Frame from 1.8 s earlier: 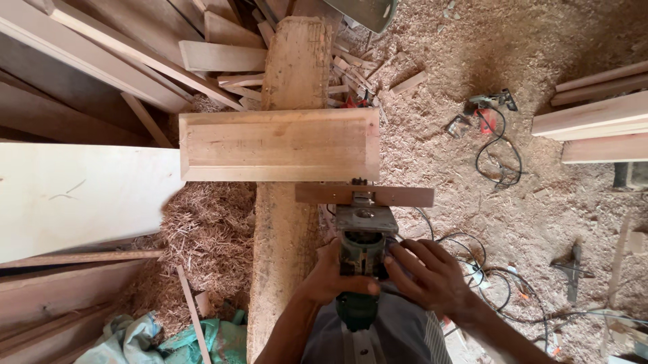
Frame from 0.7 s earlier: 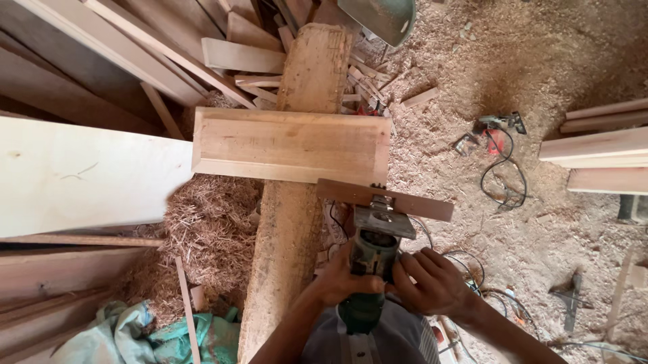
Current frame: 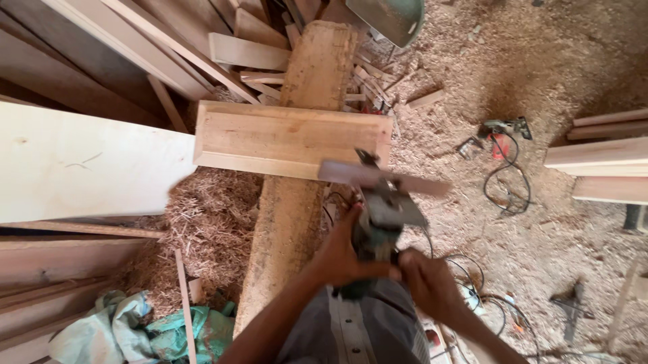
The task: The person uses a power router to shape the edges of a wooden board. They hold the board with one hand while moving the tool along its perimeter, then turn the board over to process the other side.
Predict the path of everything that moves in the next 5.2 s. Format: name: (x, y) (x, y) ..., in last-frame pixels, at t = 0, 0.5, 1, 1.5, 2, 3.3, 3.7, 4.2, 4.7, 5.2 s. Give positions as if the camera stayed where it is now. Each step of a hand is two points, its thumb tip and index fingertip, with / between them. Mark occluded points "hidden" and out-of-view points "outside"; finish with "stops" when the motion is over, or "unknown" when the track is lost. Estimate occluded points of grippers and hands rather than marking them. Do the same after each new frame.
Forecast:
green handheld router with edge guide: (377, 231) (447, 226) (461, 241) (418, 202) (393, 114) (381, 149) (384, 113) (375, 180) (384, 122) (484, 204)
beveled wooden panel: (293, 143) (293, 143) (293, 143) (293, 143) (285, 142) (281, 133) (281, 137) (283, 135) (289, 139) (302, 140)
left hand: (392, 270)/(378, 207) (438, 205)/(476, 208) (442, 221)/(471, 237) (387, 212)/(392, 205) (324, 117)/(324, 109) (326, 116)/(329, 106) (324, 116)/(326, 108) (323, 115)/(326, 108) (326, 121)/(330, 112) (412, 187)/(407, 158)
right hand: (401, 263)/(402, 280) (390, 232)/(403, 220) (429, 204)/(475, 199) (408, 198)/(427, 177) (362, 130)/(381, 110) (381, 149)/(387, 125) (366, 120)/(375, 98) (367, 164)/(385, 146) (388, 121)/(399, 103) (477, 197)/(494, 179)

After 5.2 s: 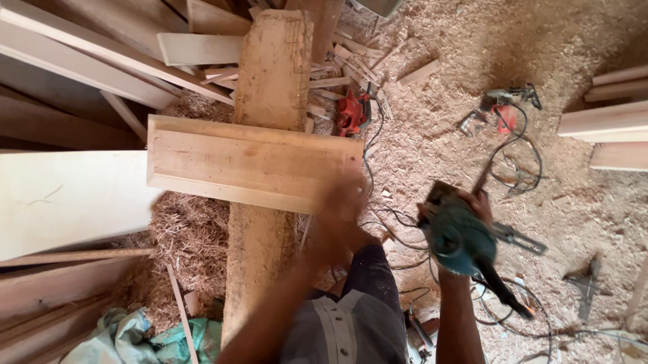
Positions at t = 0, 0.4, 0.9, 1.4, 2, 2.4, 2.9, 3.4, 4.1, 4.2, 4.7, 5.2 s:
green handheld router with edge guide: (458, 229) (497, 267) (594, 357) (405, 271) (419, 266) (413, 280) (377, 265) (371, 274) (373, 282) (373, 284) stops
left hand: (374, 217)/(364, 186) (472, 314)/(475, 294) (307, 230)/(309, 241) (405, 265)/(423, 271) (426, 309)/(412, 252) (410, 301)/(389, 251) (386, 298)/(366, 239) (375, 307)/(368, 238) (376, 315)/(356, 245) (377, 318)/(358, 249) stops
right hand: (450, 221)/(470, 198) (522, 261)/(516, 239) (604, 349)/(594, 323) (429, 242)/(413, 257) (499, 326)/(495, 331) (504, 258)/(504, 304) (477, 244)/(488, 288) (457, 355)/(493, 339) (488, 332)/(493, 312) (489, 334)/(494, 316) (488, 349)/(503, 329) (493, 344)/(504, 328)

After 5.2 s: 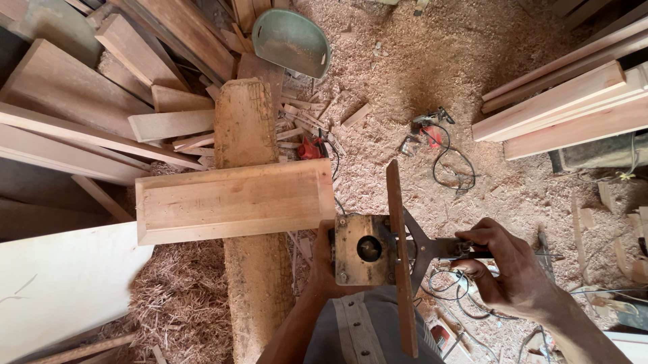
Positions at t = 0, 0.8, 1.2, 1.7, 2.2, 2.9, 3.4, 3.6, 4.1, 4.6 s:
green handheld router with edge guide: (366, 250) (365, 248) (363, 245) (363, 244) (361, 244) (381, 258) (396, 250) (399, 262) (370, 205) (415, 265)
left hand: (378, 278)/(347, 226) (378, 276)/(347, 224) (377, 276)/(343, 222) (377, 277)/(340, 219) (377, 278)/(342, 222) (383, 279)/(352, 230) (412, 256)/(394, 238) (425, 260)/(414, 254) (398, 215)/(375, 192) (418, 241)/(441, 258)
right hand: (462, 259)/(462, 240) (459, 257)/(463, 239) (451, 262)/(458, 235) (446, 257)/(455, 227) (444, 255)/(457, 227) (463, 241)/(477, 235) (453, 249)/(454, 241) (457, 247)/(450, 246) (469, 250)/(467, 243) (410, 234)/(426, 216)

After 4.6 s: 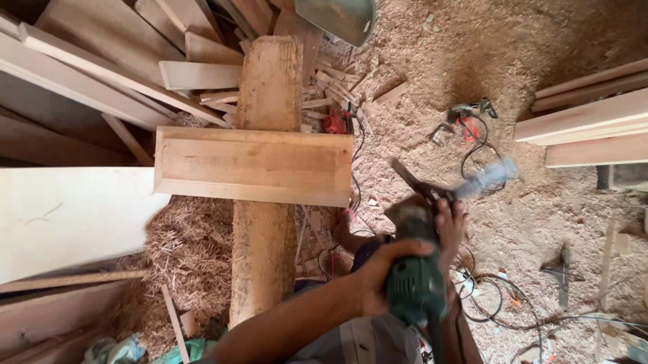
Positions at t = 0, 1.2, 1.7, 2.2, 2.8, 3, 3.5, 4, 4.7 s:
green handheld router with edge guide: (415, 265) (365, 219) (335, 207) (339, 175) (335, 143) (331, 191) (332, 114) (464, 182) (361, 90)
beveled wooden panel: (253, 166) (253, 166) (249, 159) (241, 157) (238, 157) (237, 157) (239, 159) (253, 164) (269, 155)
left hand: (424, 243)/(444, 264) (298, 152)/(287, 135) (288, 132)/(289, 125) (285, 135)/(286, 126) (278, 129)/(280, 125) (277, 129)/(279, 125) (279, 134)/(282, 125) (277, 162)/(226, 151) (249, 123)/(228, 116)
right hand: (418, 231)/(439, 215) (342, 210)/(368, 191) (328, 195)/(341, 178) (318, 171)/(339, 146) (307, 143)/(334, 123) (309, 164)/(333, 145) (317, 120)/(338, 99) (455, 174)/(457, 160) (373, 85)/(347, 75)

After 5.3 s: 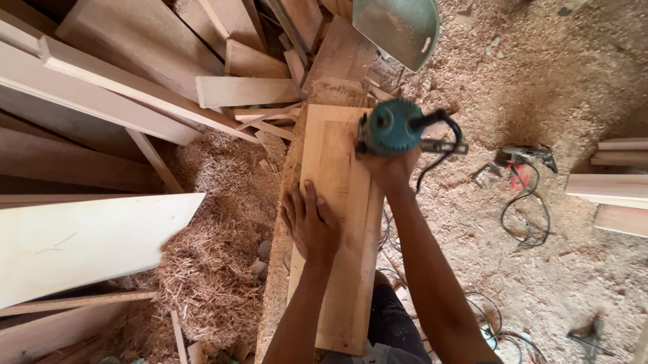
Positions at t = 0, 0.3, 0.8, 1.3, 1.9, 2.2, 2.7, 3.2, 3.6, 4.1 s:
green handheld router with edge guide: (391, 128) (390, 197) (386, 188) (397, 110) (385, 209) (382, 250) (382, 237) (375, 242) (357, 358) outside
beveled wooden panel: (337, 224) (341, 223) (341, 221) (341, 221) (341, 222) (342, 225) (341, 219) (338, 219) (338, 205) (337, 209)
right hand: (389, 131)/(388, 116) (367, 199)/(373, 178) (377, 193)/(372, 174) (356, 124)/(384, 104) (354, 211)/(369, 186) (349, 250)/(371, 226) (348, 230)/(375, 209) (359, 236)/(381, 211) (347, 336)/(370, 320) (351, 352)/(369, 328)

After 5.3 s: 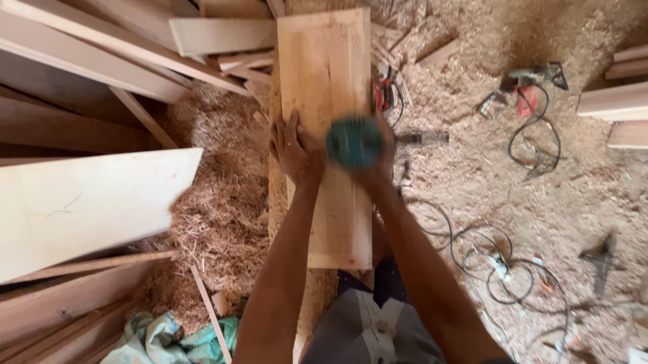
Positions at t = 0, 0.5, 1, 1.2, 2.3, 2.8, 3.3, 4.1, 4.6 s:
green handheld router with edge guide: (355, 142) (497, 168) (499, 190) (435, 198) (394, 130) (392, 182) (382, 108) (530, 222) (374, 249)
beveled wooden panel: (327, 139) (327, 152) (287, 157) (279, 158) (275, 154) (272, 157) (274, 158) (313, 160) (321, 125)
left hand: (300, 126)/(294, 110) (366, 137)/(312, 105) (340, 148)/(328, 117) (336, 121)/(330, 102) (328, 118)/(323, 103) (325, 118)/(319, 102) (325, 123)/(323, 107) (340, 160)/(288, 136) (347, 143)/(307, 103)
right hand: (347, 137)/(361, 117) (513, 171)/(492, 144) (499, 183)/(485, 163) (438, 188)/(432, 169) (360, 125)/(372, 100) (364, 164)/(374, 145) (359, 124)/(366, 106) (523, 209)/(501, 195) (370, 233)/(379, 209)

